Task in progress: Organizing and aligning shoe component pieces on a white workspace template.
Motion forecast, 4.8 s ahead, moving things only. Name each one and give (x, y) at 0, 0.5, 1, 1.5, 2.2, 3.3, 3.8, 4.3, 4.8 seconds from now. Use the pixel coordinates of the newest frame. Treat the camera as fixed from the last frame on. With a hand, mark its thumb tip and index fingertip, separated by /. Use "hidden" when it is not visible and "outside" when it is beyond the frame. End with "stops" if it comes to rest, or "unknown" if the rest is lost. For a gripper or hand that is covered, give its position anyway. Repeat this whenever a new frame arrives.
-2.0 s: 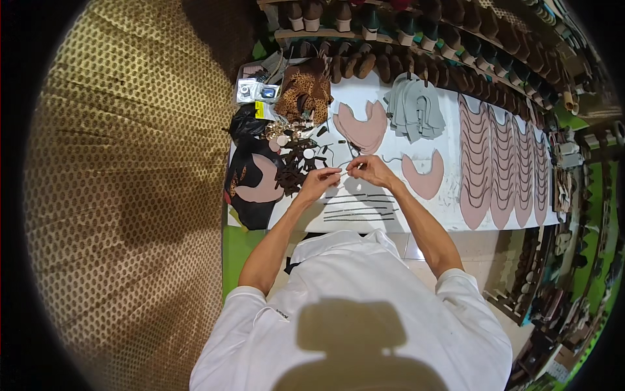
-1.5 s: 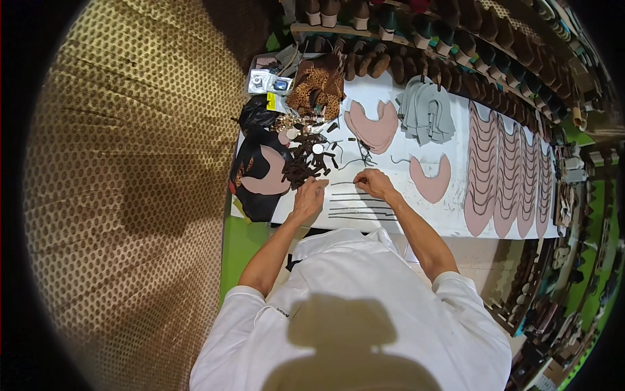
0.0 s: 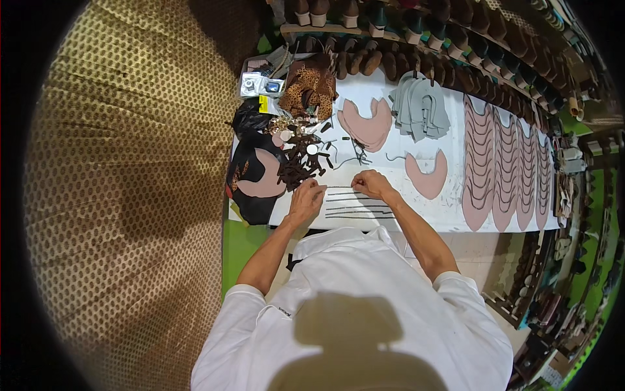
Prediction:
thin dark strip: (339, 187) (342, 188) (356, 187) stops
short thin dark strip: hidden hidden hidden (348, 154) (372, 169) (375, 181) (363, 179) (373, 187) (377, 188)
left hand: (323, 194)/(326, 188) (321, 197)/(327, 189) (320, 194)/(325, 189) (321, 188)/(323, 184) (330, 190)/(334, 184) (343, 182)/(347, 176) (347, 186)/(351, 182) (356, 189)/(362, 185) (364, 194)/(369, 191)
right hand: (355, 188)/(354, 185) (359, 186)/(360, 185) (365, 182)/(366, 179) (343, 158)/(345, 155) (372, 167)/(377, 168) (381, 176)/(382, 174) (372, 183)/(370, 180) (385, 189)/(384, 186) (387, 190)/(386, 187)

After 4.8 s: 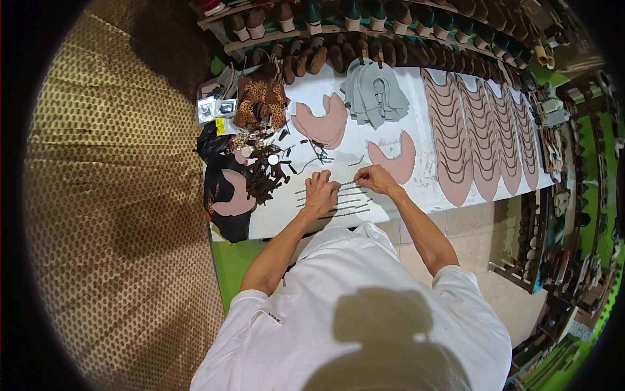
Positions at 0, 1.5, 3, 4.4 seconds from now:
long thin dark strip: (309, 163) (309, 163) (311, 175) (310, 183)
left hand: (334, 192)/(339, 188) (338, 190)/(339, 187) (304, 182)/(303, 177) (296, 191)/(297, 186)
right hand: (357, 183)/(357, 180) (339, 160)/(340, 157) (321, 177)/(322, 177) (329, 183)/(330, 179)

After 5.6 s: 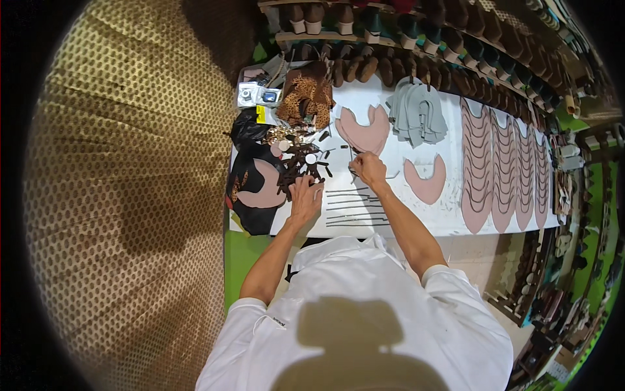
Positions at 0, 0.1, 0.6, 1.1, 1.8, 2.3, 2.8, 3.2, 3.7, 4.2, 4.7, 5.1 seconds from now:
short thin dark strip: (353, 170) (354, 167) (355, 164) (381, 186) (374, 191) (378, 190) stops
curved thin dark strip: (394, 176) (394, 176) (394, 176) (394, 176) (394, 176) (394, 176) (394, 176) (394, 176) (394, 176) (393, 177) (379, 168) (356, 159)
left hand: (319, 193)/(321, 187) (319, 192)/(321, 184) (357, 176)/(359, 157) (357, 184)/(359, 174) (337, 171)/(343, 162) (362, 187)/(364, 183) (345, 187)/(350, 183) (341, 187)/(346, 183) (329, 195)/(331, 189) (330, 199)/(332, 192) (314, 216)/(315, 210) (306, 212)/(307, 206)
right hand: (353, 165)/(358, 165) (352, 159)/(358, 159) (358, 167)/(358, 168) (387, 189)/(387, 186) (378, 188)/(378, 184) (385, 190)/(386, 187) (390, 186)/(390, 183) (397, 185)/(398, 182) (403, 192)/(403, 189) (393, 182)/(394, 178) (380, 169)/(381, 168) (360, 160)/(358, 158)

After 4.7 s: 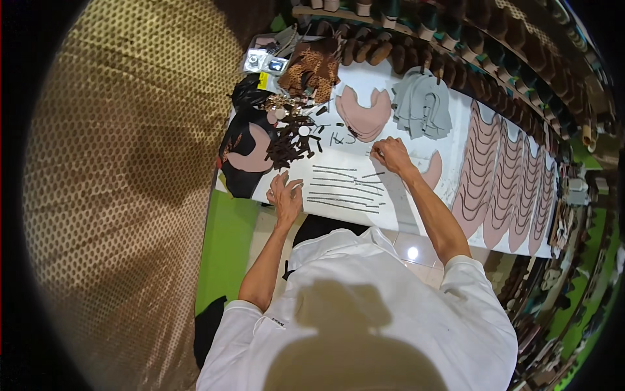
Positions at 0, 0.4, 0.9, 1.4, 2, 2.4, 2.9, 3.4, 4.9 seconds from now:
curved thin dark strip: (372, 152) (350, 139) hidden hidden hidden hidden hidden hidden hidden
small dark strip scrap: hidden hidden (315, 115) (327, 117) (352, 137) (349, 142) (348, 139) (352, 143) hidden
left hand: (299, 189)/(301, 183) (292, 184)/(294, 178) (285, 164)/(287, 157) (288, 139)/(291, 134) (299, 121)/(302, 116) (297, 117)/(297, 116) (278, 136)/(284, 135) (300, 122)/(303, 116) (266, 139)/(269, 130)
right hand: (375, 155)/(376, 154) (355, 142)/(354, 139) (321, 119)/(316, 117) (335, 120)/(335, 117) (356, 141)/(358, 137) (354, 144)/(357, 142) (355, 139)/(354, 136) (358, 141)/(360, 139) (300, 110)/(307, 108)

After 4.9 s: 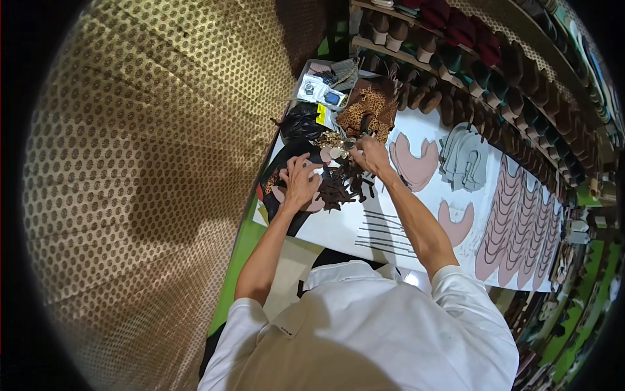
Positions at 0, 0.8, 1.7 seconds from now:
thin dark strip: (352, 150) (400, 188) (380, 205)
left hand: (316, 177)/(319, 168) (380, 194)/(388, 173) (368, 204)/(369, 200)
right hand: (353, 151)/(358, 149) (407, 189)/(411, 188) (392, 211)/(393, 208)

